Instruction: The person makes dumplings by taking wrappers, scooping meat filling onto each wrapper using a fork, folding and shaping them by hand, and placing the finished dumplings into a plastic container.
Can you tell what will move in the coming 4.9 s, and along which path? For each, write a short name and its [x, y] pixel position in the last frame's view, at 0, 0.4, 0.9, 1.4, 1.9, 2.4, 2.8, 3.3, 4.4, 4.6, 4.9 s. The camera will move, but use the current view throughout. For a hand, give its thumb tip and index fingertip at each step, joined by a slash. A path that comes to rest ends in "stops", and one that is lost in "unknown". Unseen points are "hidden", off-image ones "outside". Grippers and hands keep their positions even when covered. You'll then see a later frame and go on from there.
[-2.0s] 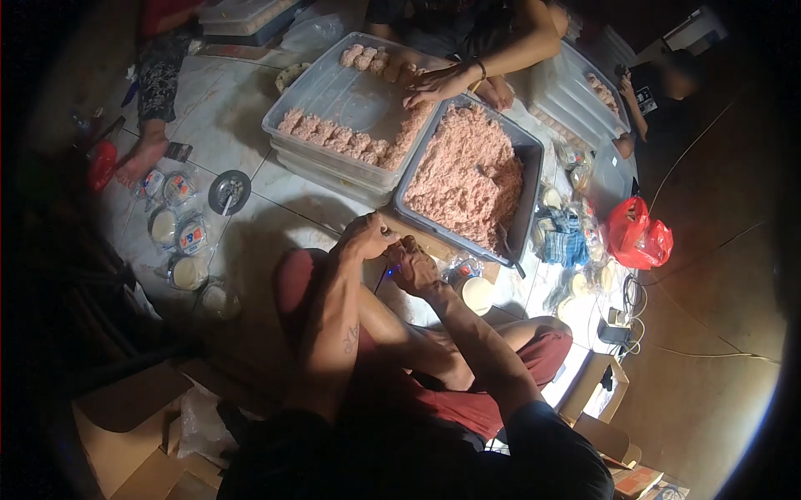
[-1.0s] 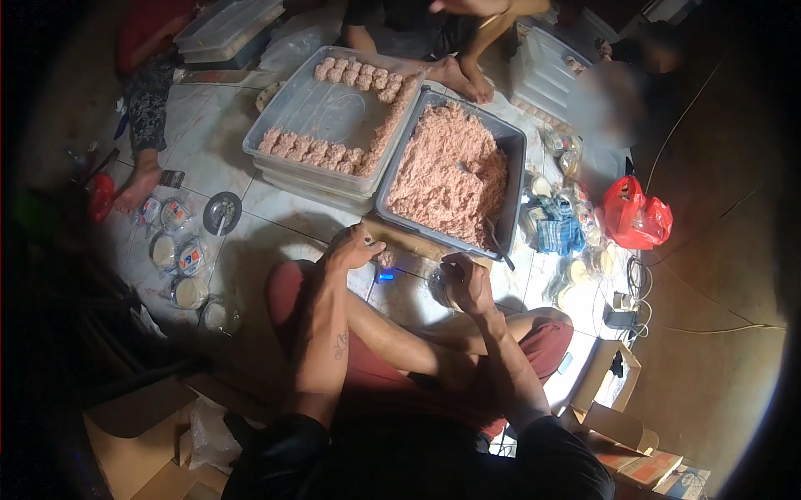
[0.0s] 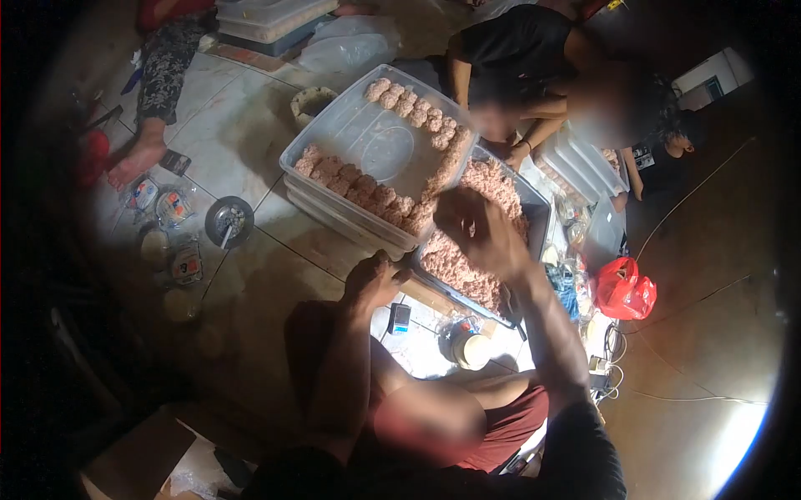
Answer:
meat dumpling: [469, 229] [437, 208] [409, 190] stops
metal fork: [512, 314] [512, 314] [512, 314] [517, 297] [504, 268] [500, 266] [497, 261] [479, 251] [529, 305] [517, 329] [506, 352]
round dumpling wrapper with filling: hidden hidden hidden hidden hidden hidden hidden hidden [487, 326] [500, 311] [492, 329]
left hand: [409, 273]/[387, 261] [404, 274]/[382, 267] [406, 282]/[384, 273] [486, 370]/[491, 353] [482, 362]/[481, 359] [484, 372]/[486, 359] [486, 370]/[483, 365] [494, 364]/[487, 356] [473, 299]/[495, 308] [468, 282]/[510, 287] [472, 299]/[506, 300]
right hand: [442, 220]/[435, 212] [392, 187]/[391, 178] [525, 224]/[522, 218] [515, 300]/[518, 294] [498, 274]/[500, 267] [500, 278]/[502, 272] [497, 265]/[498, 262] [480, 252]/[481, 256] [533, 295]/[532, 291] [520, 335]/[521, 331] [505, 363]/[507, 349]

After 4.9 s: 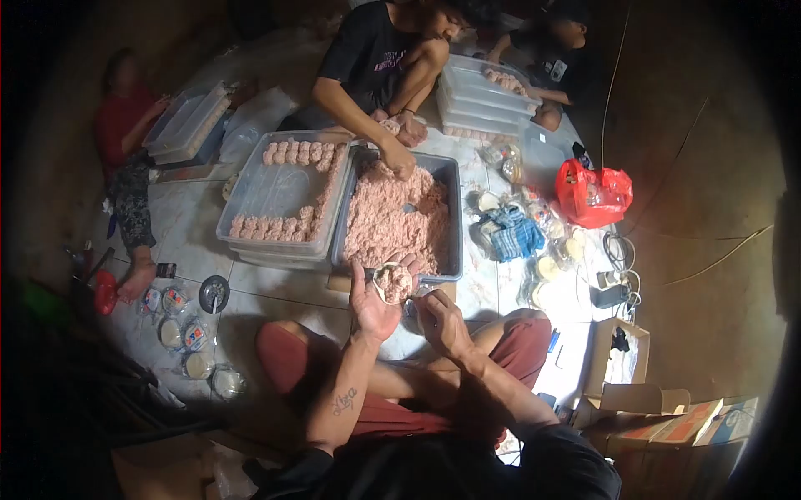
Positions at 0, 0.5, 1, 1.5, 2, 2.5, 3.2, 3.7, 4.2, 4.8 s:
metal fork: [419, 297] [404, 293] [414, 267] [417, 265] [457, 270] [424, 271] [426, 268] [420, 269] [438, 259] [439, 257]
round dumpling wrapper with filling: [393, 282] [380, 280] [385, 267] [388, 263] [378, 266] [376, 255] [378, 261] stops
left hand: [353, 264]/[399, 254] [355, 265]/[380, 253] [383, 265]/[381, 247] [390, 258]/[392, 244] [363, 252]/[380, 237] [344, 243]/[373, 226] [338, 254]/[374, 234] [335, 253]/[374, 232] [338, 251]/[376, 234] [345, 249]/[381, 235]
right hand: [430, 309]/[420, 294] [429, 313]/[430, 307] [427, 283]/[428, 279] [430, 279]/[430, 276] [465, 278]/[463, 273] [430, 286]/[427, 277] [440, 281]/[439, 276] [435, 288]/[434, 278] [447, 277]/[446, 267] [449, 271]/[447, 266]

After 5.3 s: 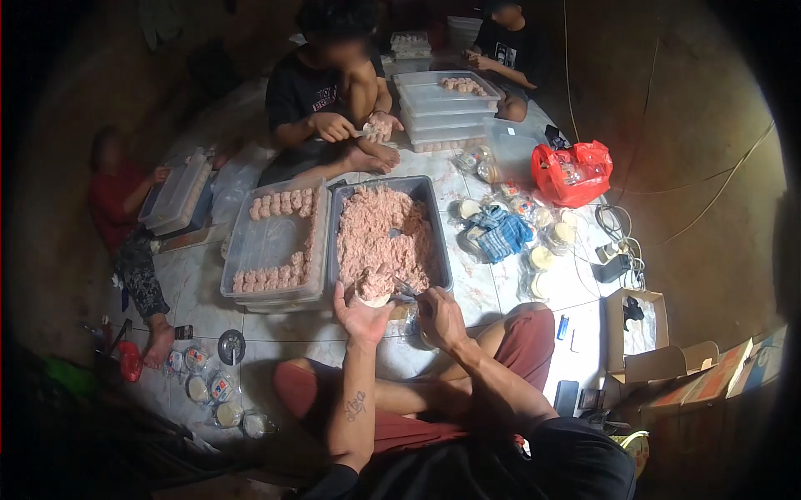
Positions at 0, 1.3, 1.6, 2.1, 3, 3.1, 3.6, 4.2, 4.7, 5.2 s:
metal fork: [411, 294] [397, 312] [404, 319] [409, 318] [415, 276] [427, 279] [424, 330] [409, 328] [413, 347] [417, 340]
round dumpling wrapper with filling: [374, 289] [372, 294] [381, 307] [380, 324] [375, 326] [370, 326] [395, 316] [382, 323] [386, 333] [352, 327]
left hand: [334, 284]/[368, 262] [337, 295]/[372, 270] [344, 297]/[386, 281] [349, 302]/[393, 298] [401, 325]/[400, 294] [399, 329]/[401, 300] [414, 325]/[399, 309] [417, 326]/[395, 317] [415, 343]/[396, 327] [390, 327]/[371, 315]
right hand: [427, 304]/[423, 298] [415, 321]/[416, 320] [423, 327]/[412, 318] [434, 327]/[426, 320] [431, 293]/[424, 285] [437, 291]/[435, 289] [434, 338]/[426, 344] [425, 336]/[419, 333] [416, 351]/[410, 352] [426, 340]/[421, 344]

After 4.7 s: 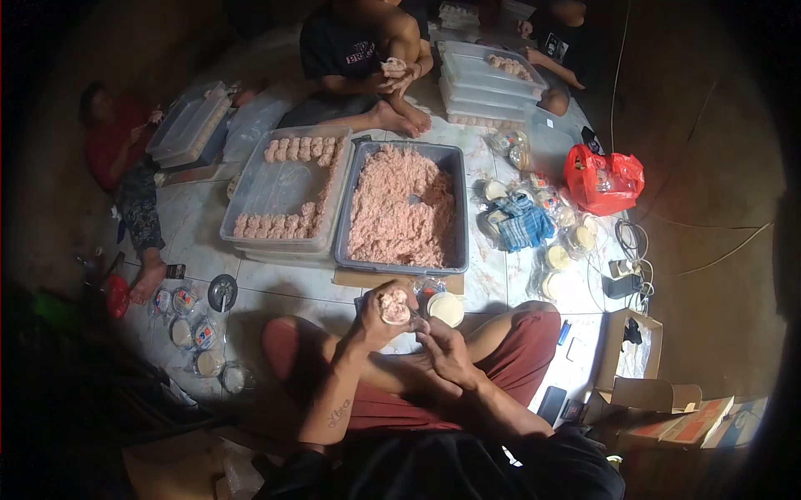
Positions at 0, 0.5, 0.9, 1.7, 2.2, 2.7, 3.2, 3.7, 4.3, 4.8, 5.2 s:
metal fork: [419, 326] [424, 319] [425, 312] [421, 321] [401, 239] [421, 241] [413, 293] [421, 292] [433, 290] [423, 264] [414, 252]
round dumpling wrapper with filling: [394, 307] [359, 296] [370, 294] [388, 302] [363, 301] [367, 295] [388, 280] [386, 284] [379, 288] [393, 303] [349, 294]
left hand: [423, 323]/[406, 303] [401, 303]/[382, 286] [406, 310]/[391, 287] [418, 307]/[398, 299] [388, 313]/[368, 303] [396, 309]/[378, 295] [412, 284]/[393, 275] [408, 300]/[394, 288] [409, 294]/[387, 286] [414, 300]/[400, 296] [378, 299]/[364, 285]
right hand: [422, 331]/[414, 331] [434, 321]/[427, 324] [441, 314]/[435, 317] [430, 332]/[425, 330] [421, 237]/[419, 232] [434, 247]/[436, 242] [438, 301]/[437, 298] [447, 306]/[449, 305] [447, 306]/[453, 309] [449, 280]/[452, 280] [435, 255]/[435, 252]

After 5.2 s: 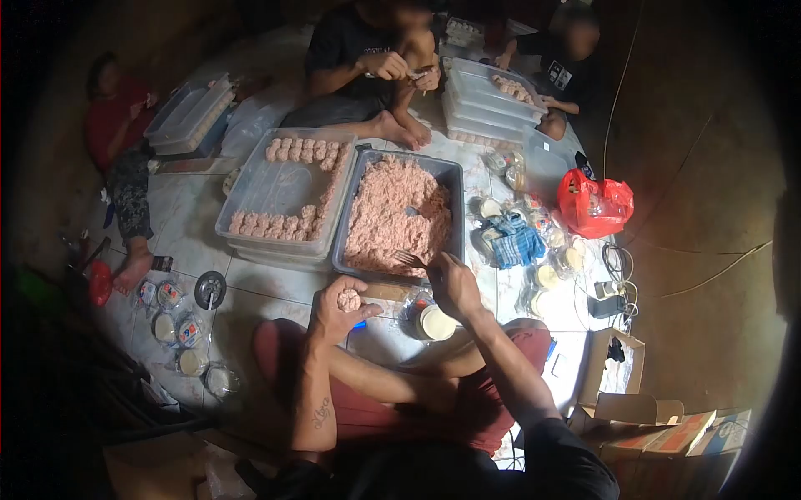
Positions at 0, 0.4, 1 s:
metal fork: [416, 262] [382, 261] [407, 308]
round dumpling wrapper with filling: [349, 300] [352, 302] [369, 295]
left hand: [378, 308]/[365, 292] [371, 308]/[359, 300] [399, 309]/[382, 294]
right hand: [436, 267]/[436, 264] [395, 257]/[398, 256] [434, 312]/[430, 310]

